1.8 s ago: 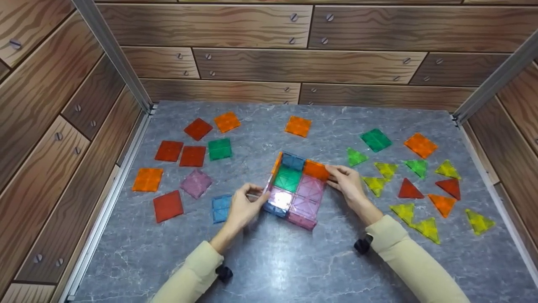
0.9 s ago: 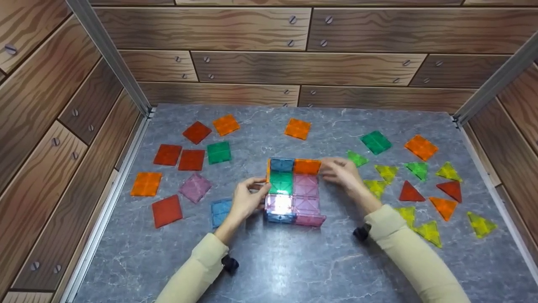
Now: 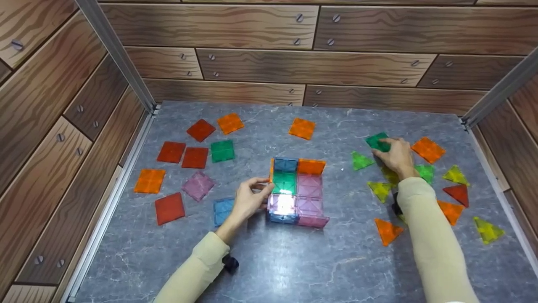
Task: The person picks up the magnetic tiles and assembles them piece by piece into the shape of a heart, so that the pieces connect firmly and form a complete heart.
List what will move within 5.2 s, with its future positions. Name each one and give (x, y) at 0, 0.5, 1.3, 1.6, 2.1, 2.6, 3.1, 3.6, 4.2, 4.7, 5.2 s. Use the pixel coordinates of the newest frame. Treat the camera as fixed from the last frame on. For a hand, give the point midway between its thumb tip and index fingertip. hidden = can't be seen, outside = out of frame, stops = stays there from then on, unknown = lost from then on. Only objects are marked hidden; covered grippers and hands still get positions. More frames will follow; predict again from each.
green square tile: (379, 142) (385, 150) (350, 180) (336, 183) (326, 181) stops
orange square tile: (428, 151) (428, 151) (428, 151) (428, 151) (428, 151) (428, 151) (428, 151) (425, 148) (415, 147) (386, 162) (350, 196)
right hand: (380, 150) (386, 155) (357, 181) (345, 182) (333, 182) (362, 167) (410, 153) (429, 153) (416, 153) (391, 169) (358, 197)

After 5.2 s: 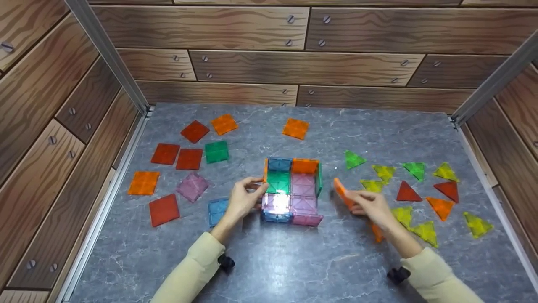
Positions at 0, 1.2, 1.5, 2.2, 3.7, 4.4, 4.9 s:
orange square tile: (343, 194) (322, 203) stops
orange square tile: (295, 129) (295, 129) (295, 129) (295, 129) (323, 142) (319, 155) (306, 172)
right hand: (352, 195) (330, 202) (333, 180) (316, 147) (327, 149) (322, 166) (311, 182)

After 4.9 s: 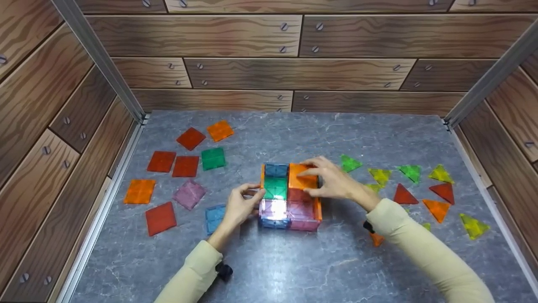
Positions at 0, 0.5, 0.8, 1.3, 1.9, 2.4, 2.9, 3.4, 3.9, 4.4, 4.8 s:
blue square tile: (215, 219) (215, 219) (215, 219) (221, 217) (247, 181) (274, 175) stops
purple square tile: (189, 194) (189, 194) (189, 194) (189, 194) (189, 194) (189, 194) (189, 194) (190, 195) (191, 195) (202, 194) (231, 193)
left hand: (272, 191) (263, 192) (245, 208) (235, 220) (260, 186) (286, 181) (283, 178) (226, 175) (202, 200) (213, 200) (240, 200)
right hand: (308, 186) (323, 184) stops

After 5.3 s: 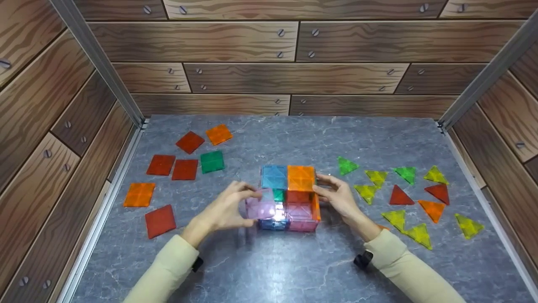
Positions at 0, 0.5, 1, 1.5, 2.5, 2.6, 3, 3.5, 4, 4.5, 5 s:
purple square tile: (261, 205) (274, 205) stops
red square tile: (160, 221) (160, 221) (160, 221) (160, 221) (161, 221) (165, 221) (203, 211) (262, 202) (298, 206) (303, 206) (303, 205)
left hand: (267, 211) (282, 211) (281, 209) (211, 210) (173, 227) (176, 226) (211, 215) (268, 209) (303, 212) (308, 212) (284, 200)

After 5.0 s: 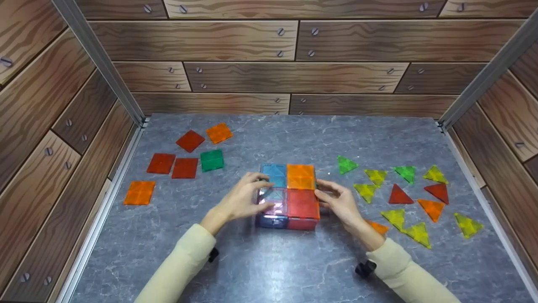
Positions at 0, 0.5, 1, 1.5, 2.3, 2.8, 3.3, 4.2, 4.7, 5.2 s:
multicolored magnetic tile box: (288, 197) (288, 196) (286, 184) (284, 156) (283, 150) stops
orange square tile: (301, 177) (301, 177) (298, 164) (295, 139) (294, 132) stops
blue square tile: (275, 176) (275, 176) (271, 164) (271, 138) (270, 132) stops
purple square tile: (273, 202) (273, 202) (271, 188) (270, 158) (270, 151) stops
red square tile: (302, 204) (302, 204) (300, 190) (297, 159) (295, 152) stops
yellow triangle tile: (366, 192) (366, 192) (366, 192) (366, 192) (366, 192) (366, 192) (364, 189) (298, 216) stops
left hand: (283, 198) (274, 202) (272, 192) (272, 164) (271, 160) (270, 165) (270, 166) (269, 166) (278, 184) (310, 221)
right hand: (322, 189) (320, 204) (316, 193) (313, 165) (314, 161) (352, 186) (364, 193) (302, 219) (336, 219) (369, 233)

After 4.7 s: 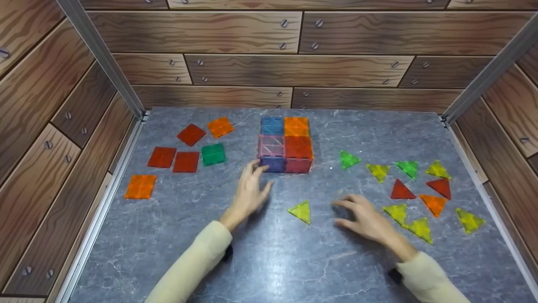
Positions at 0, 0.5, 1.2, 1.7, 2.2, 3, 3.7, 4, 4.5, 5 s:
orange triangle tile: (376, 225) (375, 225) (358, 222) (329, 216) (305, 212) stops
yellow triangle tile: (378, 172) (378, 172) (378, 172) (378, 172) (378, 172) (378, 171) (354, 198) (330, 221) (317, 221) (316, 220)
left hand: (280, 178) (311, 215) (302, 221) (302, 223) (301, 223) (301, 223) (301, 223) (301, 223) (300, 222) (306, 216)
right hand: (338, 214) (371, 227) (355, 227) (330, 221) (306, 217) (376, 174) (358, 201) (336, 224) (322, 221) (320, 220)

